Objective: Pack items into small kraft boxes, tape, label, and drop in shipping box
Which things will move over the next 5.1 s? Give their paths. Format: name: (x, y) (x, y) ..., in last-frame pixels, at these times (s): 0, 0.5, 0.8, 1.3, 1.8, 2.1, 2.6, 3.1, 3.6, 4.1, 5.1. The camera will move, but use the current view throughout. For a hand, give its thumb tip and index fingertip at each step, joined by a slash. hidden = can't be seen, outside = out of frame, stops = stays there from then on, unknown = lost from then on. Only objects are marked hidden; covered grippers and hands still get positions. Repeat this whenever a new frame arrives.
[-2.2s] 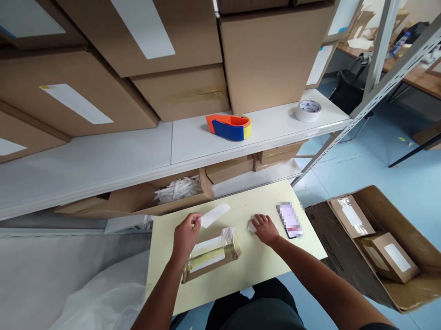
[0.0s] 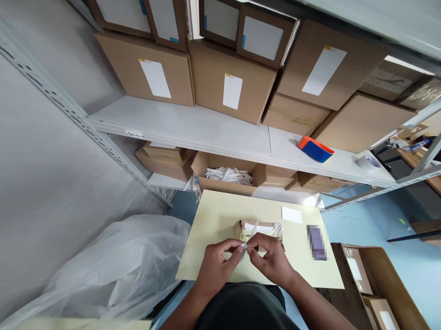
white adhesive shipping label: (246, 244) (168, 236) (196, 249) (214, 233) (266, 245) (263, 237) (257, 235) stops
label backing paper: (252, 235) (269, 198) (237, 170) (234, 174) hidden hidden hidden hidden hidden hidden hidden
left hand: (243, 247)/(246, 248) (158, 239)/(155, 247) (196, 246)/(198, 249) (199, 246)/(202, 246) (249, 251)/(259, 249) (251, 253)/(261, 244) (247, 251)/(254, 241) (249, 251)/(255, 240) (251, 251)/(255, 239) (250, 251)/(255, 240) (253, 241)/(257, 230)
right hand: (248, 250)/(244, 254) (274, 202)/(274, 206) (234, 167)/(234, 169) (231, 193)/(231, 195) (280, 239)/(277, 243) (277, 233)/(274, 234) (272, 232)/(267, 231) (274, 233)/(269, 233) (273, 232)/(268, 232) (274, 233)/(270, 234) (272, 232)/(272, 227)

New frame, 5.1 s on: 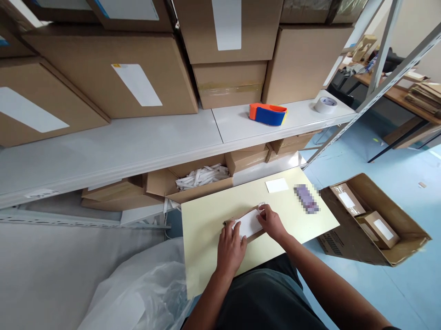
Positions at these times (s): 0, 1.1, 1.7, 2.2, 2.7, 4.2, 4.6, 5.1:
small taped kraft box: (246, 226) (250, 222) (250, 222) (244, 222) (350, 204) (370, 228) (370, 228) hidden
white adhesive shipping label: (248, 225) (247, 219) (247, 219) (245, 222) (365, 205) (403, 225) hidden hidden
left hand: (242, 235)/(242, 222) (240, 250)/(247, 233) (244, 241)/(246, 224) unknown
right hand: (259, 216)/(258, 210) (254, 247)/(246, 228) (251, 245)/(246, 226) (261, 225)/(267, 203) (400, 226)/(406, 214) (405, 243)/(394, 239) (358, 213)/(348, 211) (290, 232)/(290, 215)

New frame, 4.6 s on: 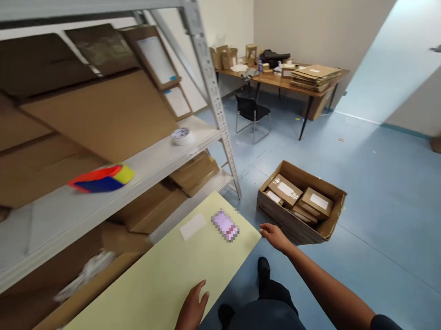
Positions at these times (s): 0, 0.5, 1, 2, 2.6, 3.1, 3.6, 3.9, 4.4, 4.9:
left hand: (205, 292)/(206, 282) outside outside outside outside outside outside unknown
right hand: (260, 230)/(257, 228) (209, 289)/(210, 263) (210, 301)/(210, 265) (214, 294)/(212, 265) (213, 294)/(215, 265) (206, 324)/(211, 285) outside outside unknown

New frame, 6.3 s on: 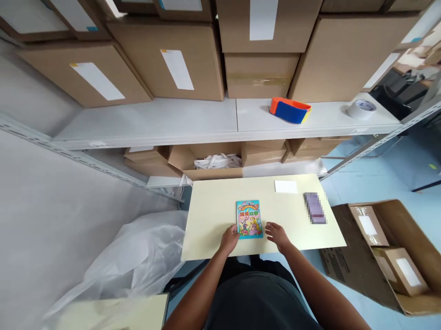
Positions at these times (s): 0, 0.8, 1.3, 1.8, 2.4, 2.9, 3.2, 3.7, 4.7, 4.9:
small turquoise children's book: (249, 219) (250, 215) (251, 214) (250, 210) (245, 212) (246, 213) (251, 213) (252, 210) (247, 215) (240, 215)
left hand: (238, 235)/(242, 226) (240, 232)/(244, 222) (246, 227)/(247, 220) (252, 222)/(250, 222) (231, 224)/(233, 225) (236, 223)/(236, 226) (239, 222)/(240, 225) (259, 221)/(254, 221) (236, 220)/(236, 223) (232, 220)/(233, 224)
right hand: (265, 223)/(265, 224) (262, 219)/(262, 222) (263, 221)/(261, 221) (259, 220)/(256, 220) (265, 216)/(263, 217) (263, 222)/(261, 222) (263, 225)/(261, 224) (258, 226)/(258, 225) (263, 219)/(260, 222) (258, 220)/(255, 220)

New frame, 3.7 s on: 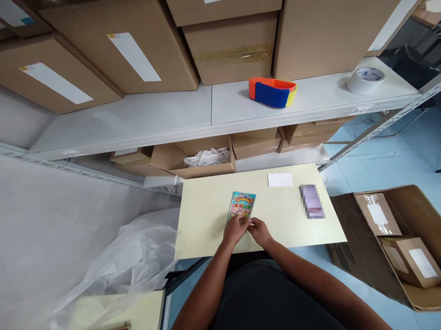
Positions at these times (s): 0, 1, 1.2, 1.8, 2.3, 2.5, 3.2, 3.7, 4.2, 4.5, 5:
small turquoise children's book: (241, 208) (236, 214) (228, 214) (225, 214) (244, 213) (243, 213) (244, 214) (246, 214) (240, 209) stops
left hand: (248, 220)/(244, 219) (224, 221)/(225, 223) (220, 221)/(222, 223) (219, 225)/(217, 221) (230, 226)/(231, 220) (231, 228)/(232, 221) (233, 231)/(231, 221) (235, 233)/(234, 221) (227, 220)/(233, 219) (214, 222)/(215, 218) (232, 230)/(230, 214)
right hand: (248, 225)/(248, 224) (252, 218)/(250, 221) (245, 221)/(243, 220) (246, 227)/(246, 226) (261, 212)/(258, 214) (262, 209)/(257, 214) (263, 205)/(257, 213) (260, 208)/(258, 215) (255, 209)/(249, 215) (257, 218)/(255, 220) (252, 213)/(251, 214)

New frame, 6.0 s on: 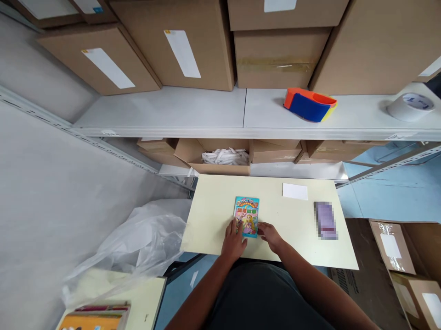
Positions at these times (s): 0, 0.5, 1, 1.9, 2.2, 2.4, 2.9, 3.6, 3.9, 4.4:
small turquoise children's book: (246, 216) (203, 193) stops
orange and blue tape dispenser: (310, 105) (310, 105) (310, 105) (310, 105) (305, 106) (306, 106) (297, 209) (296, 217) (298, 220) (298, 220)
left hand: (244, 239)/(243, 221) (212, 210)/(210, 199) (210, 207)/(207, 196) (212, 212)/(211, 201) (229, 236)/(226, 222) (230, 237)/(226, 221) (233, 235)/(225, 220) (228, 240)/(227, 226) (210, 249)/(214, 240) (142, 253)/(141, 243)
right hand: (254, 223)/(253, 224) (245, 228)/(246, 227) (251, 238)/(254, 239) (318, 136)/(317, 131) (306, 111)/(313, 101) (305, 112)/(311, 108) (302, 219)/(299, 213) (301, 231)/(298, 222) (282, 241)/(282, 233) (254, 250)/(258, 242)

